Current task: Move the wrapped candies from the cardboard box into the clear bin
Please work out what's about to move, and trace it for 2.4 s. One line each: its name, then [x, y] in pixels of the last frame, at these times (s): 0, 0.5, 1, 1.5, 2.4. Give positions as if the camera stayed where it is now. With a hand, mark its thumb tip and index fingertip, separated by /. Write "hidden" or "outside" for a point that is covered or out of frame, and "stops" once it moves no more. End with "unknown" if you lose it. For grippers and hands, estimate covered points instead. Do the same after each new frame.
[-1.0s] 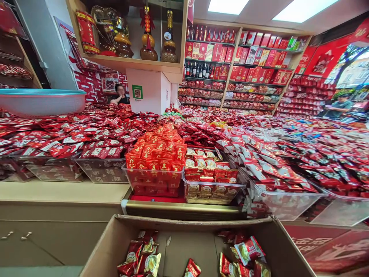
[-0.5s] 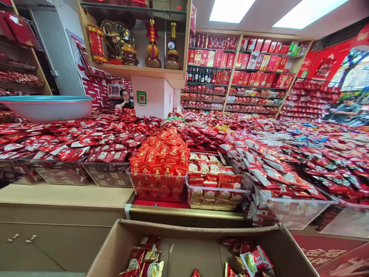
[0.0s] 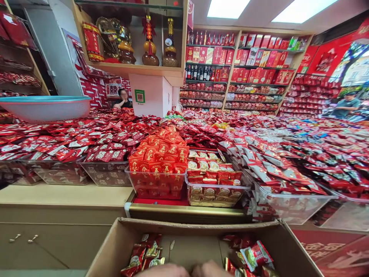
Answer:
red and gold wrapped candy: hidden [198, 241] [198, 240] [194, 244] [225, 163]
left hand: outside [193, 241]/[205, 248] [197, 246]/[194, 229] [186, 228]/[186, 218] [184, 232]/[185, 230]
right hand: outside/[194, 276] [204, 232]/[204, 243] [206, 236]/[204, 227] [213, 255]/[203, 249] [232, 163]/[232, 165]

